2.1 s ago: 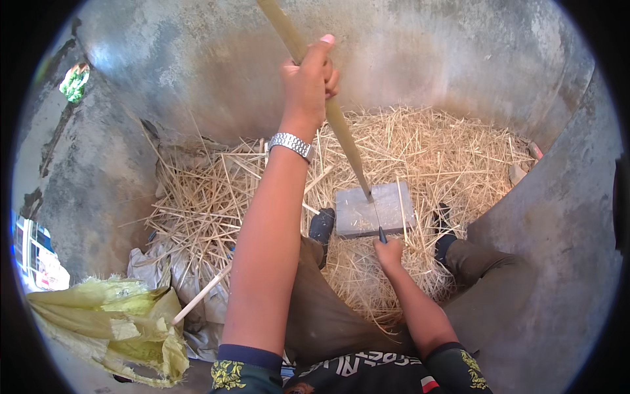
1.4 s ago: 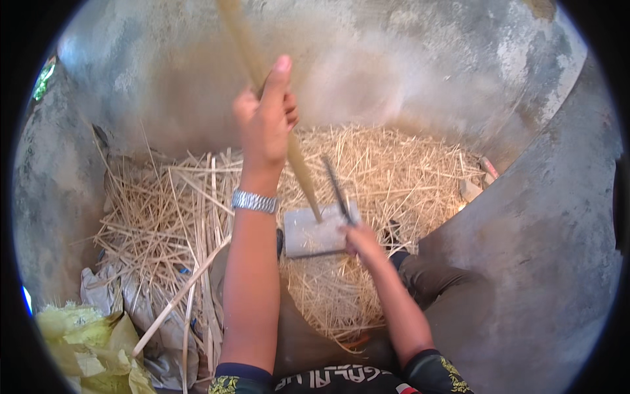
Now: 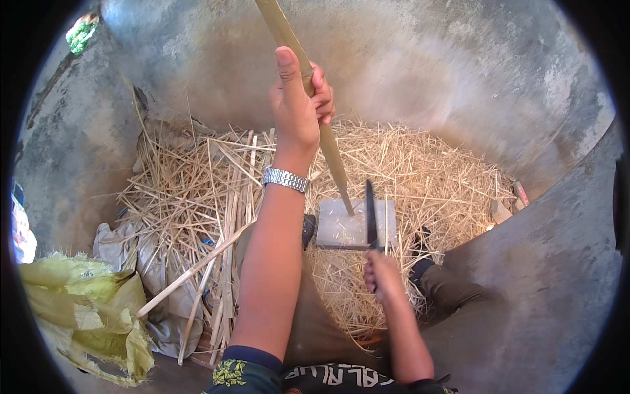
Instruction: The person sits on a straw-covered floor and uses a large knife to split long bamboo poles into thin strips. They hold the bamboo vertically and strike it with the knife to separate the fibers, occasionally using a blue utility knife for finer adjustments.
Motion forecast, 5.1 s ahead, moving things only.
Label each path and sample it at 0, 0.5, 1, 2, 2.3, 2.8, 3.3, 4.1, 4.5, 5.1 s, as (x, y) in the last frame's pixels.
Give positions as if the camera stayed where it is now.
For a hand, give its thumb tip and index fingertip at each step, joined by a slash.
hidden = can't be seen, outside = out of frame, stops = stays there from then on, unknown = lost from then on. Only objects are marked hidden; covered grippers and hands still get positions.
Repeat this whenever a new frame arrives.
long tapered bamboo strip: (311, 94) (318, 98) (311, 106) (274, 91) (299, 97) (306, 100) (303, 100) (309, 96) (312, 96) (320, 109)
black-handled knife: (372, 225) (383, 234) (513, 223) (352, 250) (351, 253) (348, 257) (350, 249) (388, 244) (419, 242) (363, 219)
left hand: (276, 50)/(317, 86) (279, 54)/(321, 90) (261, 59)/(312, 90) (235, 70)/(285, 95) (258, 56)/(305, 94) (260, 55)/(309, 93) (256, 54)/(304, 91) (264, 49)/(311, 85) (273, 48)/(316, 89) (269, 57)/(314, 102)
right hand: (367, 252)/(370, 263) (363, 247)/(359, 258) (472, 227)/(458, 238) (345, 272)/(347, 280) (345, 280)/(348, 286) (340, 288)/(350, 286) (348, 275)/(350, 284) (392, 259)/(398, 267) (414, 240)/(409, 248) (360, 250)/(368, 267)

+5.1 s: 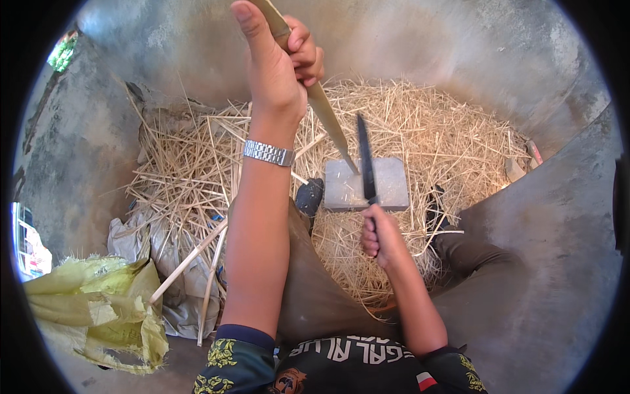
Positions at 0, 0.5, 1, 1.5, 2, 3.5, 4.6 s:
long tapered bamboo strip: (293, 54) (287, 60) (258, 58) (249, 62) (246, 71) (286, 40) (303, 20)
black-handled knife: (368, 175) (372, 173) (365, 176) (358, 180) (345, 171) (365, 180) (374, 186)
left hand: (224, 12)/(289, 50) outside/(282, 44) (193, 30)/(257, 52) (182, 41)/(247, 60) (174, 51)/(244, 66) (238, 21)/(303, 54) (301, 11)/(333, 45)
right hand: (367, 209)/(376, 228) (362, 208)/(374, 226) (363, 218)/(377, 231) (354, 214)/(368, 228) (341, 212)/(349, 223) (357, 214)/(367, 225) (374, 208)/(379, 222)

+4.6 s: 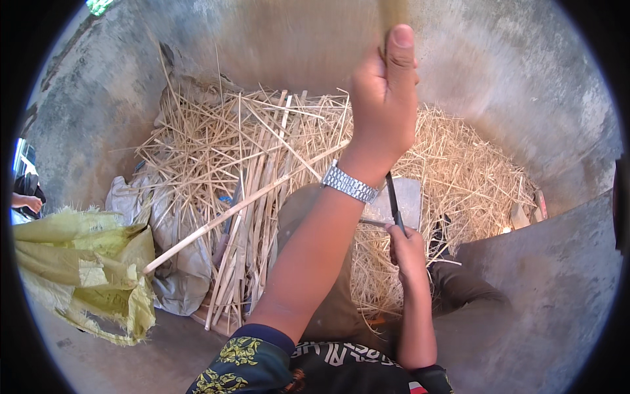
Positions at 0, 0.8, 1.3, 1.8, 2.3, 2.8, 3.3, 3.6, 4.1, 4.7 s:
long tapered bamboo strip: (394, 39) (389, 78) (386, 80) (397, 90) (388, 91) (398, 68) (377, 192) (373, 94) (416, 63) (489, 202)
black-handled knife: (395, 205) (394, 210) (382, 217) (381, 227) (379, 236) (379, 227) (377, 235) (379, 223) (395, 201) (392, 226)
left hand: (404, 34)/(409, 70) (401, 37)/(415, 87) (397, 47)/(409, 88) (411, 50)/(418, 98) (403, 66)/(410, 103) (413, 51)/(429, 107) (370, 33)/(398, 95) (376, 41)/(395, 85) (448, 62)/(445, 92) (221, 235)/(220, 232)
right hand: (390, 226)/(392, 239) (387, 227)/(390, 238) (372, 238)/(375, 248) (372, 241)/(375, 251) (373, 244)/(374, 253) (370, 242)/(374, 250) (375, 237)/(376, 245) (371, 247)/(369, 255) (395, 200)/(420, 187) (461, 200)/(447, 209)

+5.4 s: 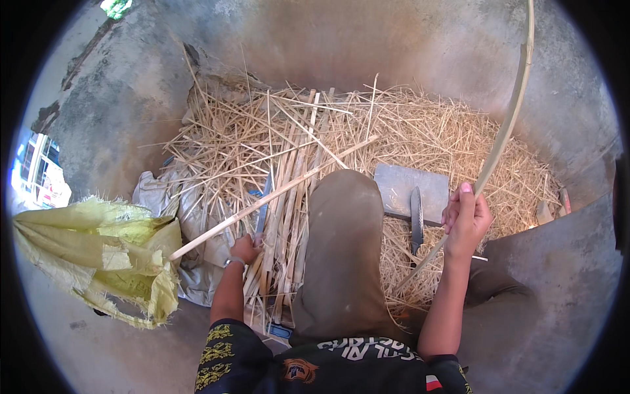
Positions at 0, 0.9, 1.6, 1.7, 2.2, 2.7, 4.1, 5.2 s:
long tapered bamboo strip: (494, 158) (489, 196) (427, 196) (431, 193) (428, 184) (428, 184) (400, 155) (244, 123)
machete with brown handle: (262, 215) (285, 262) (361, 248) (370, 241) (354, 215) (446, 176) (515, 171) (471, 176)
left hand: (262, 246)/(253, 239) (244, 273)/(244, 273) (332, 319)/(332, 311) (337, 321)/(336, 312) (346, 314)/(339, 301) (426, 278)/(422, 264) (405, 260)/(401, 266) (47, 255)/(109, 220)
right hand: (467, 183)/(456, 199) (453, 180)/(449, 197) (391, 211)/(387, 209) (393, 212)/(390, 211) (425, 226)/(433, 226) (465, 198)/(437, 220) (477, 209)/(488, 221) (452, 215)/(458, 220)

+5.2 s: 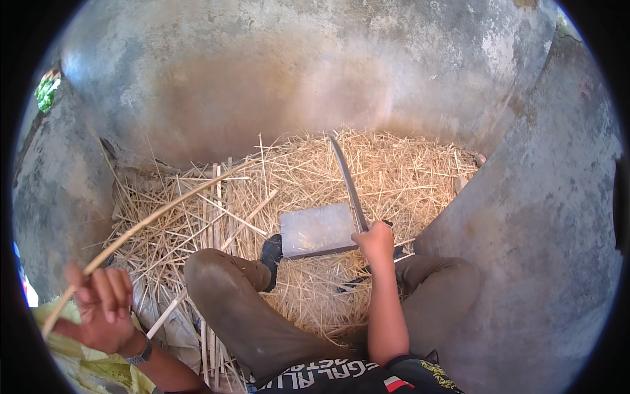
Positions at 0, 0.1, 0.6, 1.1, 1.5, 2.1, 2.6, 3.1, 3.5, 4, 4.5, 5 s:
long tapered bamboo strip: (143, 225) (131, 226) (107, 189) (150, 85) (190, 111) (237, 89) (278, 70) (281, 78) (271, 88) (293, 86) (306, 80) (341, 45)
machete with brown handle: (353, 197) (352, 218) (343, 249) (342, 249) (341, 250) (342, 247) (341, 238) (339, 237) (333, 231) (333, 190) (370, 177) (397, 178)
right hand: (356, 235)/(366, 237) (350, 245)/(358, 249) (337, 275)/(341, 280) (335, 277)/(339, 281) (334, 280)/(338, 282) (336, 271)/(338, 275) (337, 263)/(340, 268) (333, 266)/(336, 273) (333, 258)/(341, 262) (321, 239)/(323, 253) (349, 237)/(353, 244) (366, 236)/(370, 244)

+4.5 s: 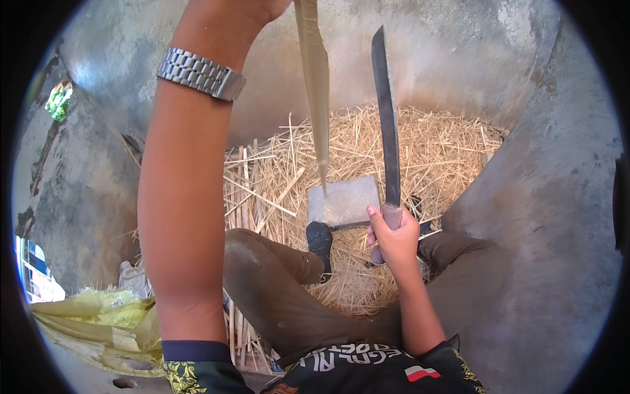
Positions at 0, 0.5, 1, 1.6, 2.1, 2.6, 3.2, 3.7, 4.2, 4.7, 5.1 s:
long tapered bamboo strip: (314, 54) (363, 7) (218, 127) (235, 108) (223, 82) (249, 60) (251, 63) (258, 132) (254, 110) (251, 89) hidden
machete with brown handle: (390, 148) (418, 148) (404, 156) (399, 153) (421, 139) (519, 145) (383, 125) (329, 159) (345, 158) (328, 155) (338, 158)
right hand: (371, 209)/(376, 216) (388, 207)/(393, 216) (378, 210)/(383, 219) (376, 209)/(380, 216) (351, 232)/(361, 235) (418, 203)/(409, 208) (359, 200)/(364, 214) (326, 218)/(332, 225) (346, 204)/(349, 209) (332, 213)/(343, 222) (351, 200)/(355, 207)

